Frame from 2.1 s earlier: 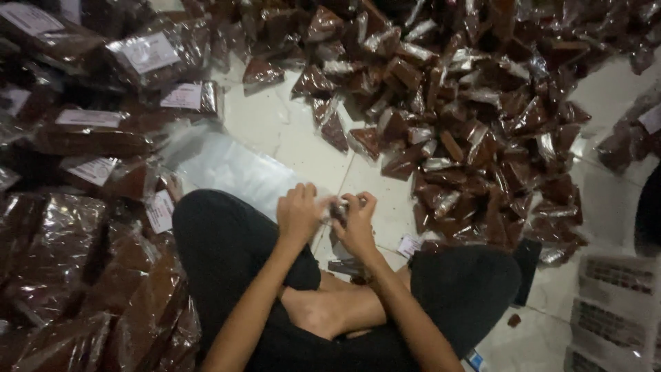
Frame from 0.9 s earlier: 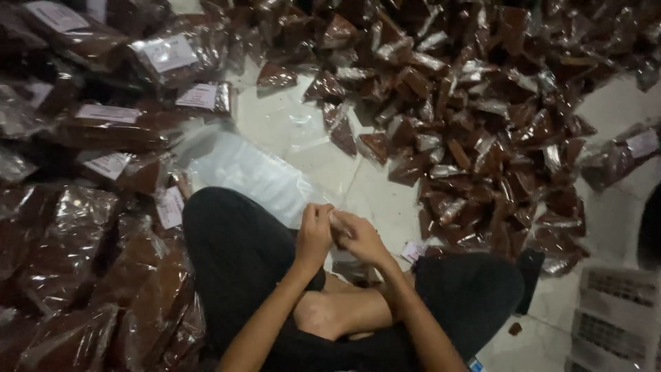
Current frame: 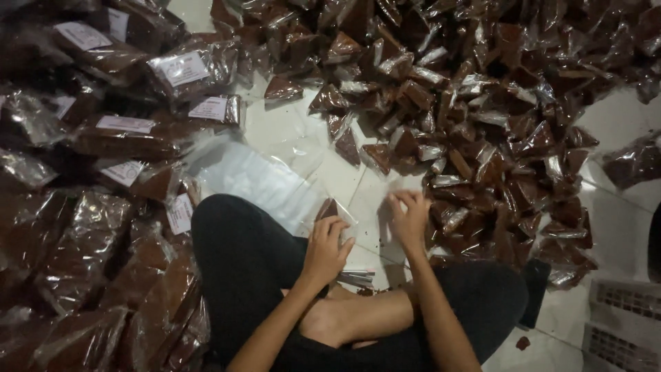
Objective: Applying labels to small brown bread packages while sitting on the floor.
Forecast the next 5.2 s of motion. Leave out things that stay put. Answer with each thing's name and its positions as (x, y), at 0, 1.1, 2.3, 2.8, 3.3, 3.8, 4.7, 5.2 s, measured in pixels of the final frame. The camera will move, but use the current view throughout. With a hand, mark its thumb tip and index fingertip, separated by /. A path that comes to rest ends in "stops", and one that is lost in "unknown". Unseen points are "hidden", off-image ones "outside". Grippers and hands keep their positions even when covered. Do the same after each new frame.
small metal stapler: (356, 278) (356, 278) (377, 245) (392, 245) (404, 244) (414, 243) stops
wrapped brown bread triangle: (328, 213) (322, 216) (322, 216) (322, 216) (322, 216) (316, 210) (299, 196) (294, 184)
wrapped brown bread triangle: (403, 202) (355, 307) (350, 282) (337, 265) (323, 223) (320, 211) (317, 197) hidden
wrapped brown bread triangle: (377, 157) (377, 157) (377, 157) (377, 157) (394, 203) (370, 208) hidden hidden
left hand: (354, 239)/(348, 228) (358, 296)/(354, 291) (354, 271)/(351, 269) (331, 241)/(340, 246) (338, 231)/(317, 208) (355, 232)/(336, 201) (329, 213)/(331, 197) (339, 211)/(335, 191)
right hand: (386, 198)/(389, 198) (363, 296)/(365, 285) (366, 238)/(359, 256) (368, 179)/(381, 175) (378, 214)/(396, 196) (357, 215)/(375, 199) (346, 226)/(346, 220) (357, 197)/(359, 201)

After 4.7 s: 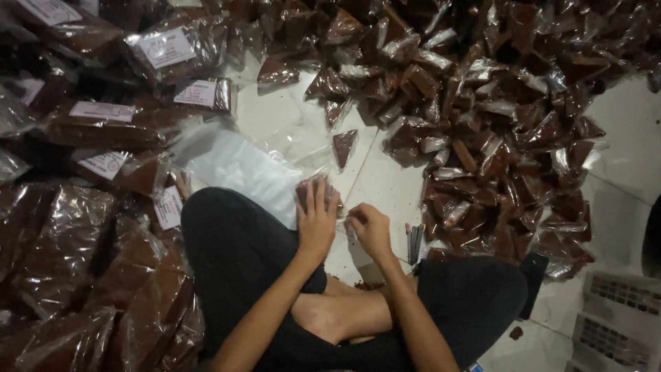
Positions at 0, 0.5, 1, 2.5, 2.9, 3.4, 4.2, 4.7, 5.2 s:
clear plastic bag: (322, 198) (322, 195) (318, 195) (334, 194) (329, 193) (318, 204) (329, 191) (321, 175) (340, 186)
small metal stapler: (414, 244) (414, 244) (414, 244) (414, 244) (414, 244) (414, 244) (414, 244) (414, 244) (397, 240)
wrapped brown bread triangle: (306, 193) (302, 183) (307, 172) stops
wrapped brown bread triangle: (343, 147) (343, 147) (352, 142) (356, 224) hidden hidden hidden hidden hidden
wrapped brown bread triangle: (404, 148) (404, 148) (396, 149) (402, 167) (402, 167) (388, 189) (373, 223) hidden hidden
wrapped brown bread triangle: (335, 113) (335, 113) (335, 113) (335, 113) (335, 113) (337, 122) (353, 214) hidden hidden
left hand: (333, 210)/(336, 194) (344, 209)/(340, 188) (352, 163)/(346, 141) (355, 226)/(351, 227) (367, 225)/(355, 215) (331, 135)/(330, 138) (359, 230)/(356, 204) (334, 216)/(338, 199) (363, 208)/(363, 185)
right hand: (350, 223)/(350, 217) (363, 195)/(364, 199) (414, 154)/(418, 147) (358, 218)/(353, 217) (376, 219)/(374, 213) (383, 195)/(391, 181) (358, 227)/(378, 210) (362, 224)/(360, 218) (398, 226)/(406, 227)

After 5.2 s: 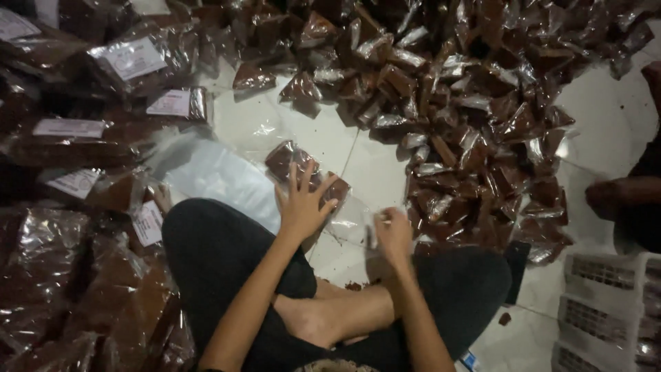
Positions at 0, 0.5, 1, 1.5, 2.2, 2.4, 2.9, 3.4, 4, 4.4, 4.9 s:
clear plastic bag: (311, 181) (307, 191) (305, 191) (309, 193) (298, 190) (298, 190) (308, 196) (308, 198) stops
small metal stapler: (372, 231) (355, 196) stops
white paper label: hidden hidden hidden hidden (354, 241) (348, 246) (363, 232) (370, 244) (331, 212) (322, 220) (318, 209)
left hand: (336, 201)/(335, 179) (335, 211)/(332, 188) (334, 213)/(332, 189) (337, 212)/(334, 188) (355, 233)/(347, 228) (345, 232)/(338, 231) (305, 186)/(301, 168) stops
right hand: (373, 218)/(380, 218) (407, 227)/(412, 222) (406, 233)/(409, 224) (397, 235)/(407, 222) (366, 229)/(371, 225) (369, 237)/(366, 229) (372, 239)/(371, 236) (382, 247)/(383, 242) (344, 218)/(344, 216) (329, 226)/(333, 226) (319, 213)/(326, 228)

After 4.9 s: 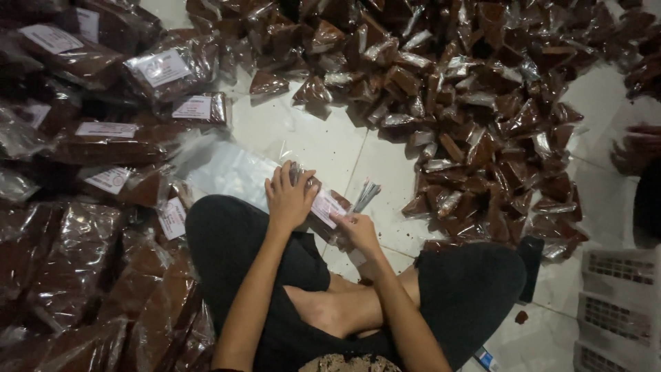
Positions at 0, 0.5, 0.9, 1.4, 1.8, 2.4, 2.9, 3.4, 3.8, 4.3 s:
clear plastic bag: (320, 204) (310, 188) (309, 183) (309, 183) (309, 183) (304, 183) (299, 186) (315, 193) (307, 200) (380, 229)
small metal stapler: (366, 197) (366, 197) (366, 197) (366, 197) (366, 197) (380, 186) (425, 211) stops
white paper label: (328, 209) (332, 192) (332, 192) (332, 192) (332, 192) (319, 191) (316, 198) (331, 191) (323, 199) hidden
wrapped brown bread triangle: (416, 207) (408, 212) (416, 204) (419, 204) (381, 220) (347, 194) (363, 237) (348, 217) hidden hidden
wrapped brown bread triangle: hidden hidden (450, 199) (452, 200) (394, 220) (353, 190) (369, 232) (355, 220) hidden hidden
left hand: (316, 188)/(313, 174) (334, 203)/(325, 176) (412, 214)/(405, 198) (420, 219)/(409, 198) (378, 203)/(376, 199) (328, 231)/(329, 226) (329, 230)/(326, 227) (353, 233)/(350, 231) (370, 250)/(366, 239) (382, 246)/(388, 217)
right hand: (329, 215)/(338, 230) (421, 201)/(402, 203) (423, 205)/(447, 187) (466, 192)/(464, 195) (398, 212)/(409, 201) (343, 214)/(346, 190) (364, 244)/(358, 225) (354, 218)/(353, 214) (351, 228)/(350, 218) (427, 223)/(416, 219)

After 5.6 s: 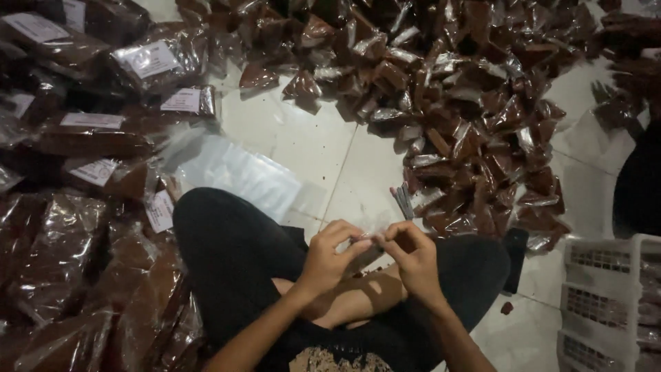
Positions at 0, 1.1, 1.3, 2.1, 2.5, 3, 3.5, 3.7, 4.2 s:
clear plastic bag: (364, 248) (361, 256) (363, 252) (357, 251) (372, 252) (340, 220) stops
small metal stapler: (403, 202) (378, 224) (374, 234) (403, 218) (423, 226) (420, 275) (391, 259) (369, 282) (357, 289)
left hand: (373, 258)/(363, 233) (375, 254)/(376, 247) (373, 240)/(371, 238) (374, 249)/(373, 241) (401, 266)/(385, 234) (406, 294)/(401, 275) (361, 253)/(354, 239) (362, 255)/(368, 265) (346, 250)/(348, 280)
right hand: (378, 251)/(380, 254) (388, 218)/(388, 215) (360, 220)/(376, 212) (392, 204)/(384, 226) (457, 203)/(425, 221) (431, 247)/(404, 255) (386, 280)/(373, 292) (398, 303)/(391, 298) (457, 347)/(456, 344)

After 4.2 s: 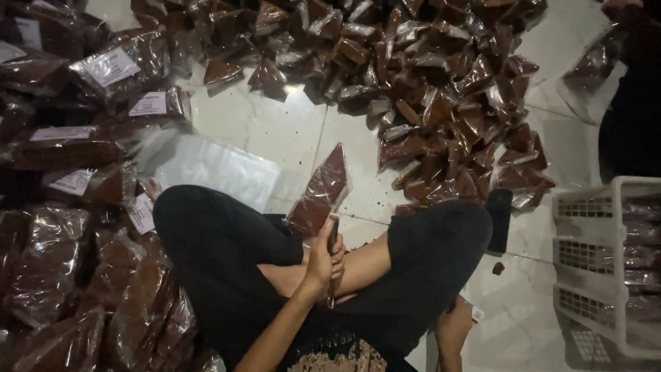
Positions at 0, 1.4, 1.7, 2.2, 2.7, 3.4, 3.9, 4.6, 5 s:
clear plastic bag: (320, 192) (320, 192) (320, 192) (320, 192) (320, 192) (320, 192) (320, 192) (336, 189) (357, 254)
small metal stapler: (333, 258) (349, 257) (353, 258) (344, 282) (340, 285) (326, 258) (364, 224) (407, 218) (455, 238)
left hand: (325, 223)/(330, 252) (359, 280)/(337, 223) (355, 280)/(340, 226) (333, 250)/(350, 228) (322, 247)/(345, 227) (296, 240)/(322, 235) (366, 252)/(355, 222) (346, 216)/(328, 169) (366, 268)/(351, 226)
right hand: (449, 304)/(449, 302) (358, 267)/(360, 250) (358, 275)/(364, 264) (370, 272)/(371, 264) (366, 264)/(359, 256) (331, 275)/(330, 240) (352, 237)/(349, 218) (402, 227)/(418, 218) (463, 231)/(448, 226)

